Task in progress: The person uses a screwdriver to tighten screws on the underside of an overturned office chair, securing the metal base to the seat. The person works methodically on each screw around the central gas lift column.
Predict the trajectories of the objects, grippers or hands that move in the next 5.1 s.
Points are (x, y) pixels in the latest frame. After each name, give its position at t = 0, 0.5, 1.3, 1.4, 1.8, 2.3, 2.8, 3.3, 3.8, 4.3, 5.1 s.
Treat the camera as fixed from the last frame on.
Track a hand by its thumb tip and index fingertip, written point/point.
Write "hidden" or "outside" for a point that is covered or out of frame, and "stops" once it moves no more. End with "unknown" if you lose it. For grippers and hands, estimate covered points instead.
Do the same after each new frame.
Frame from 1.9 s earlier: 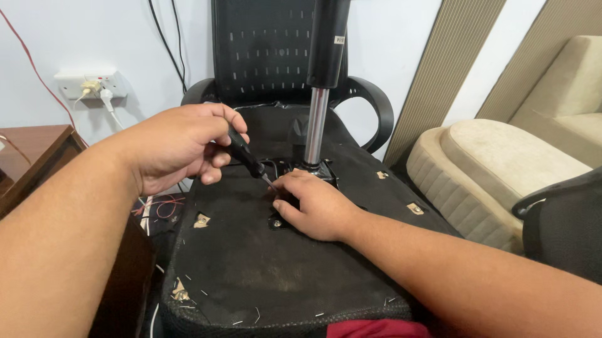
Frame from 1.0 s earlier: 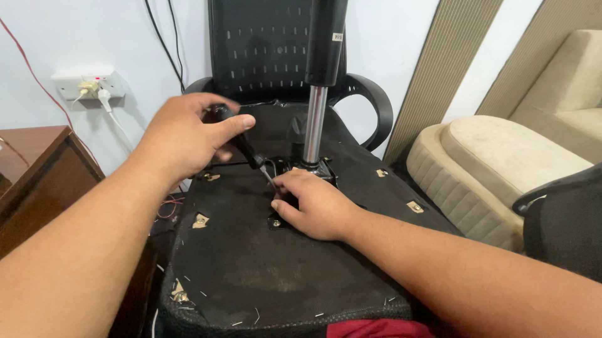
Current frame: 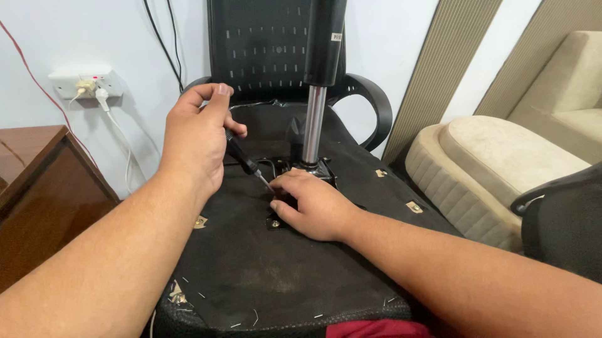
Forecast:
left hand: (225, 88)/(231, 96) (244, 110)/(217, 125) (238, 118)/(242, 109) (241, 111)/(256, 111) (230, 104)/(237, 92) (243, 104)/(249, 92) (231, 93)/(236, 101) (251, 118)/(220, 126) (227, 116)/(219, 98) (243, 118)/(244, 95) (233, 136)/(201, 149)

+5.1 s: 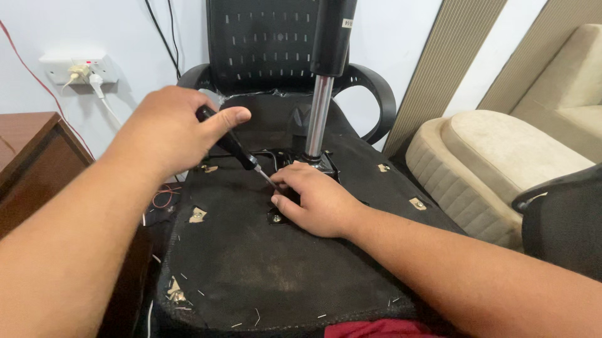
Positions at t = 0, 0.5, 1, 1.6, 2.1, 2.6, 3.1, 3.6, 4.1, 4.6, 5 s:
left hand: (233, 125)/(198, 138) (234, 121)/(204, 131) (244, 108)/(219, 110) (227, 122)/(209, 107) (240, 109)/(237, 91) (228, 126)/(233, 103) (237, 109)/(207, 121) (235, 115)/(237, 96) (238, 120)/(243, 98) (227, 113)/(219, 98) (232, 120)/(229, 119)

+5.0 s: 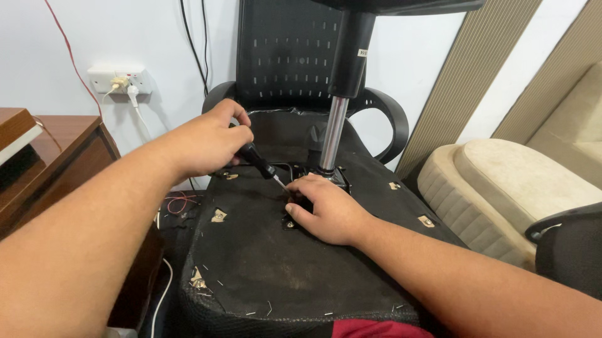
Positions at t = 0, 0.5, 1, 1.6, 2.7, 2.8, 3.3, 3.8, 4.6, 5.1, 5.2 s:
black-handled screwdriver: (258, 161) (266, 155) (264, 160) (263, 162) (269, 150) (275, 150) (261, 158) (258, 158) (260, 163) (287, 163) (305, 161)
left hand: (257, 131)/(253, 131) (269, 115)/(274, 104) (264, 121)/(275, 108) (260, 127)/(246, 122) (268, 118)/(267, 105) (275, 117)/(276, 94) (258, 116)/(258, 108) (247, 121)/(243, 116) (258, 127)/(227, 157) (321, 150)/(298, 88) (348, 164)/(322, 92)
right hand: (290, 209)/(287, 191) (290, 209)/(288, 193) (290, 209)/(287, 192) (291, 209)/(288, 191) (288, 200)/(286, 190) (292, 199)/(289, 194) (290, 203)/(287, 191) (291, 204)/(288, 190) (291, 207)/(288, 192) (291, 201)/(292, 174) (292, 199)/(294, 183)

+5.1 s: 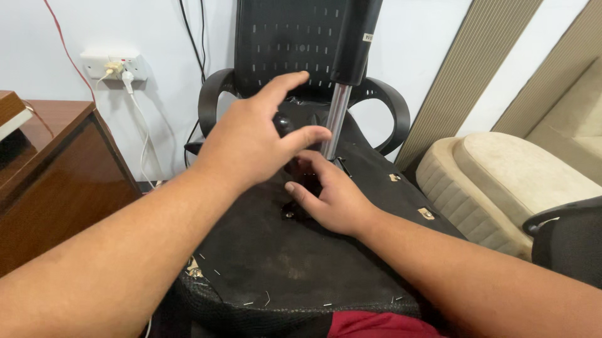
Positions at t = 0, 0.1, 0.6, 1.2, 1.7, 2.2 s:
black-handled screwdriver: (290, 150) (308, 149) (409, 110) (468, 120) (462, 138) (458, 143)
left hand: (324, 137)/(302, 72) (352, 153)/(328, 76) (335, 164)/(319, 140) (377, 229)/(373, 201) (425, 219)/(412, 200) (434, 220)/(411, 203)
right hand: (292, 190)/(294, 163) (293, 189)/(295, 172) (418, 91)/(425, 89) (471, 112)/(492, 98) (464, 130)/(481, 121) (458, 133)/(475, 126)

